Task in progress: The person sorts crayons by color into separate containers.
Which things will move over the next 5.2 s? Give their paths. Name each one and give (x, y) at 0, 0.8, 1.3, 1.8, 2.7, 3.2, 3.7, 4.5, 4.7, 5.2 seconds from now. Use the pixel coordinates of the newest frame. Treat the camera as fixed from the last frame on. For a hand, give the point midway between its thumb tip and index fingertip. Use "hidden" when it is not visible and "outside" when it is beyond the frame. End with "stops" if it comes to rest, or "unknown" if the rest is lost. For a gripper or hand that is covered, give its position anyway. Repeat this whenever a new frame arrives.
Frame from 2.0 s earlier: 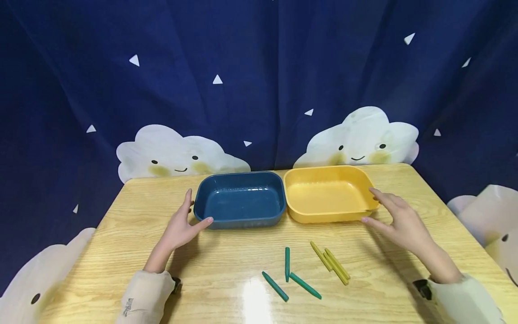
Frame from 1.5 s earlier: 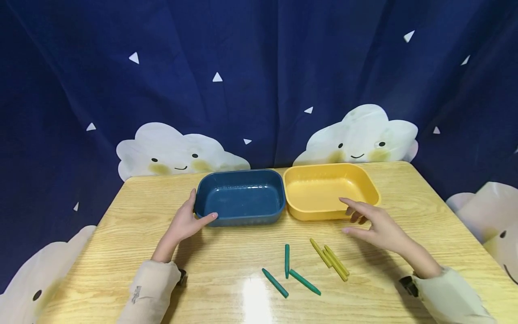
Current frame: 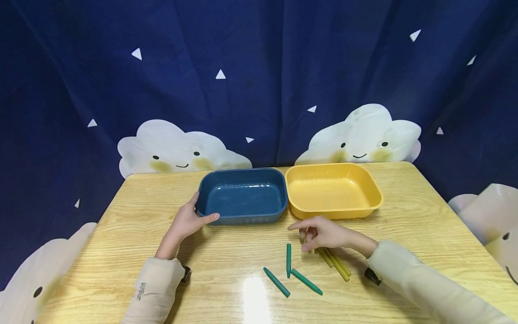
green crayon: (289, 260) (289, 260) (286, 258) (291, 247) (289, 214) (282, 197) (276, 183) (262, 163) (259, 159) (252, 157)
right hand: (297, 239) (291, 249) (296, 250) (295, 238) (293, 202) (286, 185) (280, 170) (266, 152) (265, 149) (256, 147)

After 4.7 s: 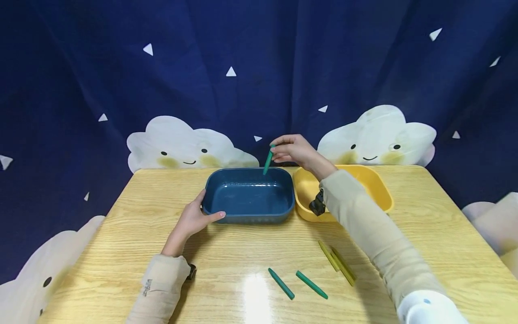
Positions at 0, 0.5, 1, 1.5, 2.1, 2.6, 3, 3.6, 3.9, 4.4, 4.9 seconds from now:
green crayon: (268, 159) (260, 157) (246, 159) (238, 166) (239, 182) (241, 190) (247, 197) stops
right hand: (273, 149) (264, 146) (254, 149) (249, 160) (244, 171) (242, 178) (244, 175) (245, 172) (249, 172) (261, 181) (277, 193)

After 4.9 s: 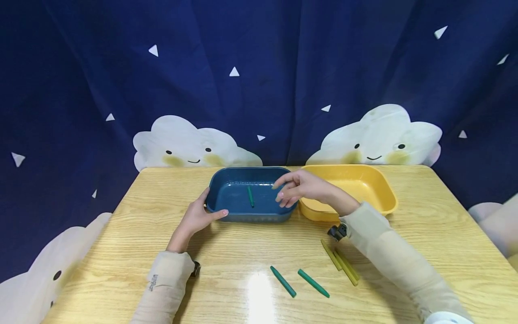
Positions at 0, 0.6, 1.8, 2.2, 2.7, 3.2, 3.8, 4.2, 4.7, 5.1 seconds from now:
green crayon: (313, 283) (313, 283) (313, 283) (313, 283) (313, 283) (314, 282) (314, 281) (314, 280) (310, 272) (304, 258)
right hand: (279, 192) (291, 206) (300, 261) (298, 265) (298, 268) (301, 269) (304, 268) (306, 267) (306, 259) (304, 244)

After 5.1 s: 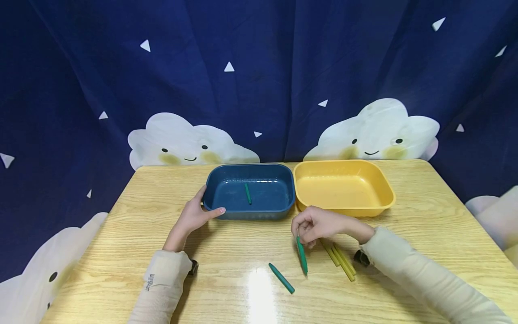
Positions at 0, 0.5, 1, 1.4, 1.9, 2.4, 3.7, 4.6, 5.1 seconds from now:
green crayon: (302, 255) (295, 234) (288, 213) (281, 196) (271, 180) (264, 169) (242, 155) (237, 188) (231, 197)
right hand: (302, 241) (298, 220) (294, 198) (289, 182) (281, 167) (272, 157) (249, 143) (240, 175) (242, 179)

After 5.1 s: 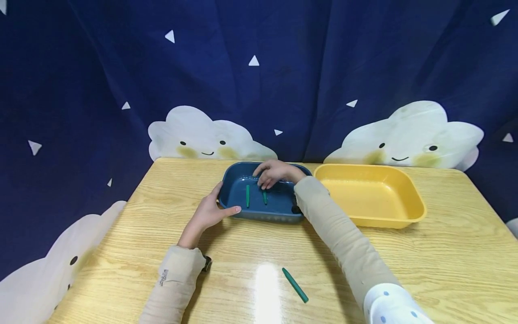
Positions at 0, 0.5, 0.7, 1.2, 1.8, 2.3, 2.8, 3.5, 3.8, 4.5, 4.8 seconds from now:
right hand: (259, 178) (258, 166) (258, 165) (264, 168) (273, 180) (283, 199) (290, 219) (296, 245) (297, 262) (296, 275) (295, 277)

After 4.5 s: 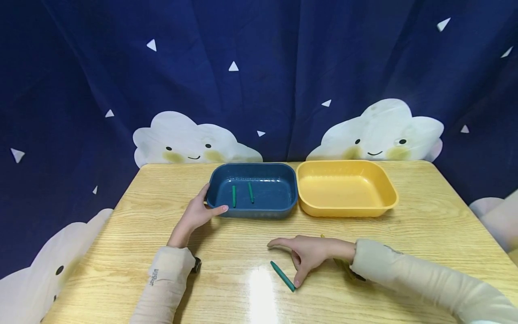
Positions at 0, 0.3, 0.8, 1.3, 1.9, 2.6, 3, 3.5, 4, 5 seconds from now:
green crayon: (282, 276) (282, 276) (282, 276) (282, 276) (282, 273) (280, 249) (280, 234) (279, 220) (279, 202) (271, 180)
right hand: (281, 265) (281, 267) (281, 273) (282, 276) (282, 272) (280, 248) (280, 234) (279, 220) (279, 202) (273, 181)

